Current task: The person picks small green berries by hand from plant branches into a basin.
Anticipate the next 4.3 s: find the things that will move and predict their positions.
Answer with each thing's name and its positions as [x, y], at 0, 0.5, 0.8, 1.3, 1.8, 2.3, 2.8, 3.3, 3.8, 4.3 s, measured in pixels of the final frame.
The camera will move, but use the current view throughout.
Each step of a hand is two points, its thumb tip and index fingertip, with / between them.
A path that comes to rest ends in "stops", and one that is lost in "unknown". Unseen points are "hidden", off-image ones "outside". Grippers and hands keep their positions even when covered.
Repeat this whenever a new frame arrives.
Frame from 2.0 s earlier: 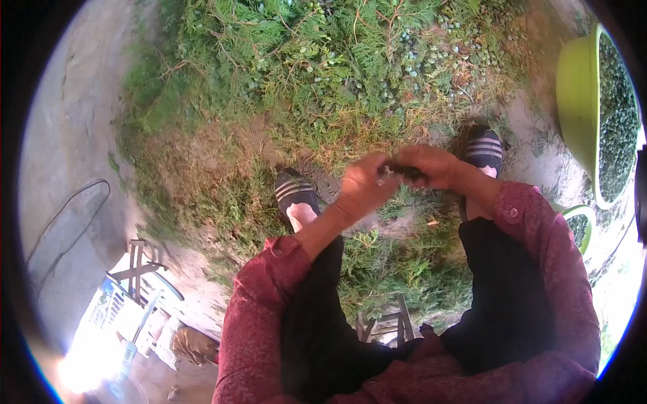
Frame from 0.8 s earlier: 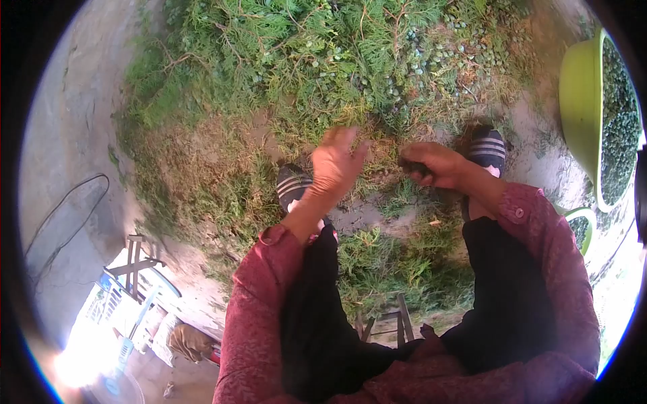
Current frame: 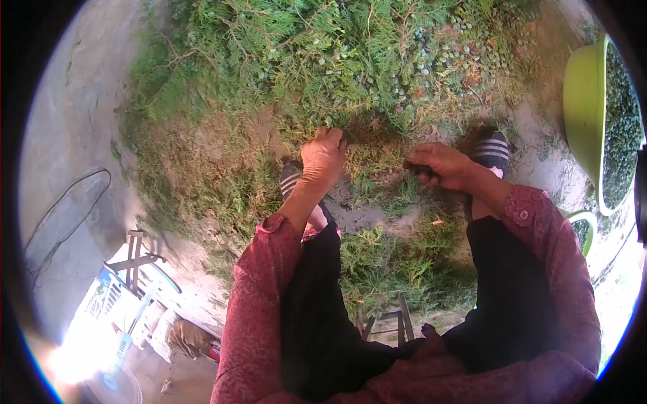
handful of green berries: [419, 170] [416, 170] [418, 172] [416, 168] [410, 180] [420, 180] [418, 168] [414, 172] [409, 170] [407, 170]
left hand: [343, 143]/[338, 137] [363, 141]/[355, 128] [332, 131]/[325, 120] [330, 136]/[325, 132] [388, 179]/[390, 175] [369, 157]/[368, 143] [407, 171]/[405, 157] [333, 125]/[327, 118] [322, 126]/[316, 117] [313, 133]/[310, 129]
right hand: [409, 156]/[408, 166] [407, 154]/[402, 163] [406, 160]/[404, 167] [404, 153]/[404, 163] [391, 170]/[397, 177] [406, 172]/[401, 176] [408, 148]/[402, 156] [405, 161]/[405, 167] [399, 155]/[396, 162] [397, 156]/[394, 163]

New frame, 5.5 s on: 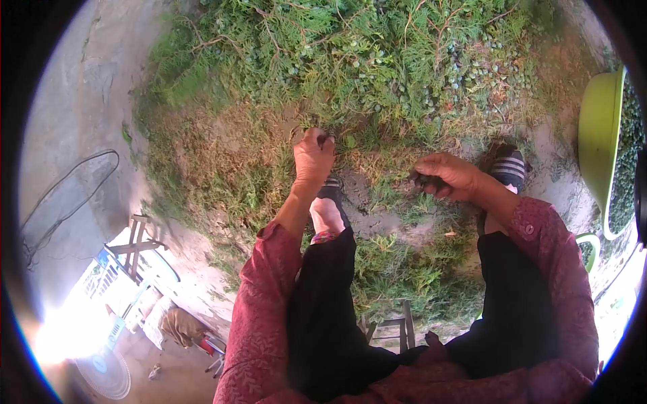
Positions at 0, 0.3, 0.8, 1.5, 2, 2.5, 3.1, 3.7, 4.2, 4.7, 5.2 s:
handful of green berries: [428, 182] [417, 177] [423, 186] [422, 175] [441, 183] [441, 184] [444, 190] [447, 197] [554, 209] hidden hidden
small cypress sprig: hidden hidden hidden hidden [341, 111] [364, 154] [399, 170] hidden hidden hidden hidden
left hand: [330, 141]/[326, 136] [381, 168]/[379, 156] [309, 122]/[303, 114] [407, 171]/[401, 151] [339, 114]/[333, 115] [364, 154]/[367, 140] [401, 173]/[406, 169] [389, 151]/[390, 158] [349, 182]/[343, 180] [345, 78]/[320, 52] [343, 78]/[338, 77]
right hand: [417, 164]/[414, 176] [412, 157]/[404, 168] [411, 176]/[407, 176] [415, 159]/[406, 165] [430, 169]/[426, 170] [423, 171]/[420, 173] [415, 166]/[412, 156] [427, 192]/[418, 191] [551, 217]/[554, 200] [569, 310]/[577, 306] [561, 259]/[568, 244]

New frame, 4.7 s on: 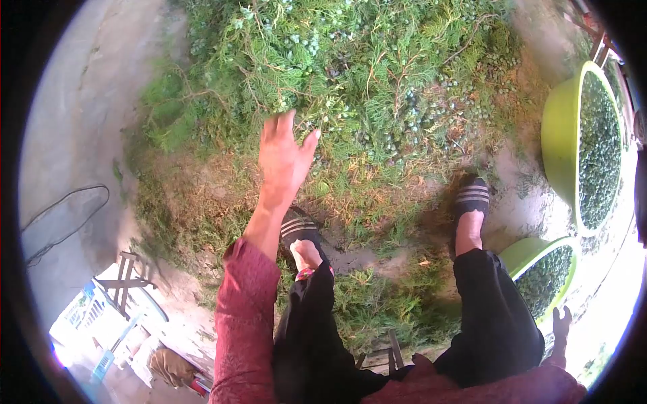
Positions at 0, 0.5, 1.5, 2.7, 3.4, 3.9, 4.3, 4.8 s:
leafy cypress branch with berries: [303, 101] [311, 107] outside outside outside outside outside outside
left hand: [315, 134]/[293, 113] [313, 133]/[309, 133] outside outside outside outside outside outside
right hand: [559, 311]/[567, 306] [534, 266]/[539, 252] outside outside outside outside outside outside

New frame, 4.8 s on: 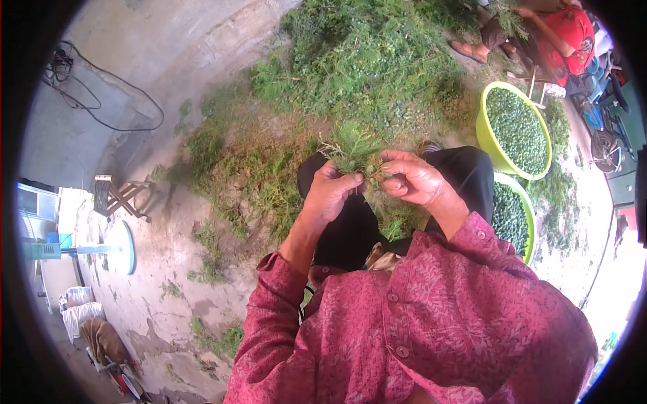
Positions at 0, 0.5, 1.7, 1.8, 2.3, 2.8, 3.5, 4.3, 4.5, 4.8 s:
leafy cypress branch with berries: [352, 157] [355, 162] [358, 161] [358, 161] [359, 159] [356, 158] [356, 159] stops
left hand: [360, 175]/[359, 159] [351, 178]/[354, 166] [366, 185]/[365, 171] [367, 184]/[365, 171] [368, 182]/[366, 169] [368, 181]/[365, 170] [365, 178]/[363, 167] [367, 188]/[369, 176] stops
right hand: [385, 166]/[385, 163] [385, 171]/[380, 166] [382, 169]/[382, 171] [375, 177]/[380, 177] [379, 170]/[383, 176] [374, 181]/[376, 173] [375, 191]/[373, 188] [403, 182]/[398, 184] [406, 163]/[399, 168] [371, 175]/[371, 169]

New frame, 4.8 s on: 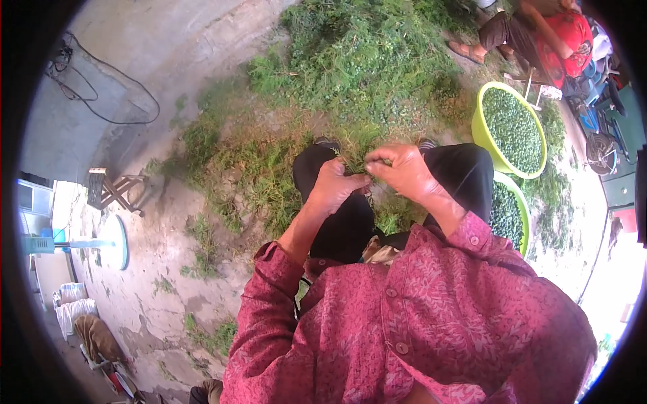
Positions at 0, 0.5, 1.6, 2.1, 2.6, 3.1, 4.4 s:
leafy cypress branch with berries: [357, 154] [357, 158] [344, 161] [346, 157] [348, 154] [343, 164] [329, 152]
left hand: [369, 175]/[368, 166] [368, 179]/[366, 177] [333, 178]/[341, 176] [339, 176]/[343, 178] [352, 167]/[350, 172] [335, 171]/[339, 170] [326, 162]/[322, 167]
right hand: [371, 165]/[370, 159] [365, 176]/[366, 165] [385, 138]/[384, 130] [367, 126]/[369, 123] [371, 115]/[367, 116] [409, 112]/[398, 119] [525, 204]/[529, 202]

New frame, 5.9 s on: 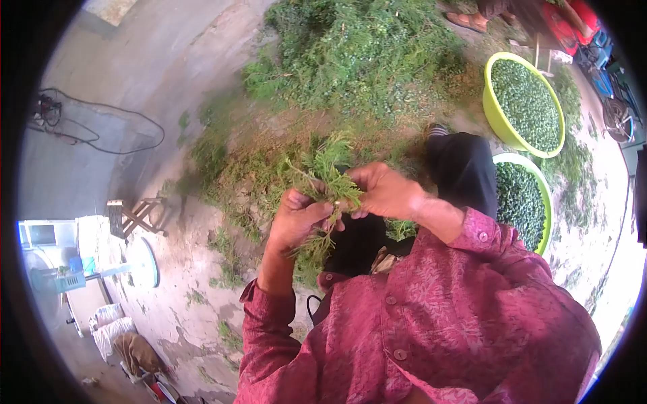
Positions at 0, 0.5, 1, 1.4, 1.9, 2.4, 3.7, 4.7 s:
leafy cypress branch with berries: [328, 184] [343, 197] hidden hidden hidden hidden hidden hidden
left hand: [329, 204]/[333, 191] [324, 212]/[324, 198] [298, 204]/[295, 188] [377, 128]/[384, 116] [371, 154]/[376, 144] [386, 140]/[389, 133] [394, 121]/[395, 122] [389, 131]/[384, 129]
right hand: [342, 201]/[340, 201] [368, 200]/[360, 205] [425, 74]/[423, 78] [414, 98]/[415, 104] [414, 111]/[415, 117] [414, 113]/[414, 118] [397, 121]/[397, 121] [403, 113]/[403, 121]

